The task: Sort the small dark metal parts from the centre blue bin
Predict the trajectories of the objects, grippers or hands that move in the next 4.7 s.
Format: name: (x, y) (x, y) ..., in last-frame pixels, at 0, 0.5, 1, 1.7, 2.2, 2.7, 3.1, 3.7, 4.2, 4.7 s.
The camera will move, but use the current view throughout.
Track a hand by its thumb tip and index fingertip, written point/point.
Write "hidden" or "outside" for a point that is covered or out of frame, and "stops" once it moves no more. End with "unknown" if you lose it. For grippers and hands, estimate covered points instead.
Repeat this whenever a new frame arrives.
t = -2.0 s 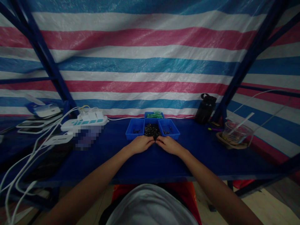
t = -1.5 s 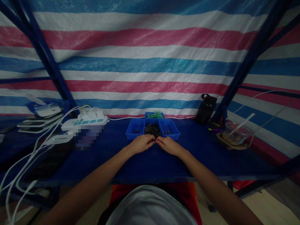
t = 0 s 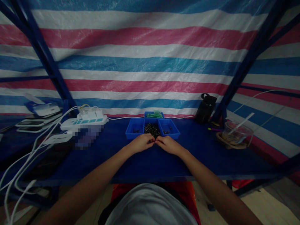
small dark metal part: (155, 141) (155, 140) (154, 140) (156, 140) (155, 141) (155, 140) (155, 139) (143, 127) hidden hidden
left hand: (154, 143)/(154, 144) (153, 142)/(154, 142) (153, 142)/(155, 141) (154, 144)/(155, 142) (154, 142)/(155, 142) (154, 143)/(154, 143) (155, 142)/(156, 141) (143, 129)/(143, 130) (147, 132)/(148, 130) (151, 143)/(149, 141)
right hand: (156, 142)/(156, 144) (157, 143)/(156, 145) (157, 142)/(157, 143) (158, 143)/(156, 145) (158, 142)/(156, 143) (158, 141)/(157, 142) (157, 142)/(156, 145) (157, 143)/(156, 138) (157, 143)/(156, 140) (156, 144)/(154, 140)

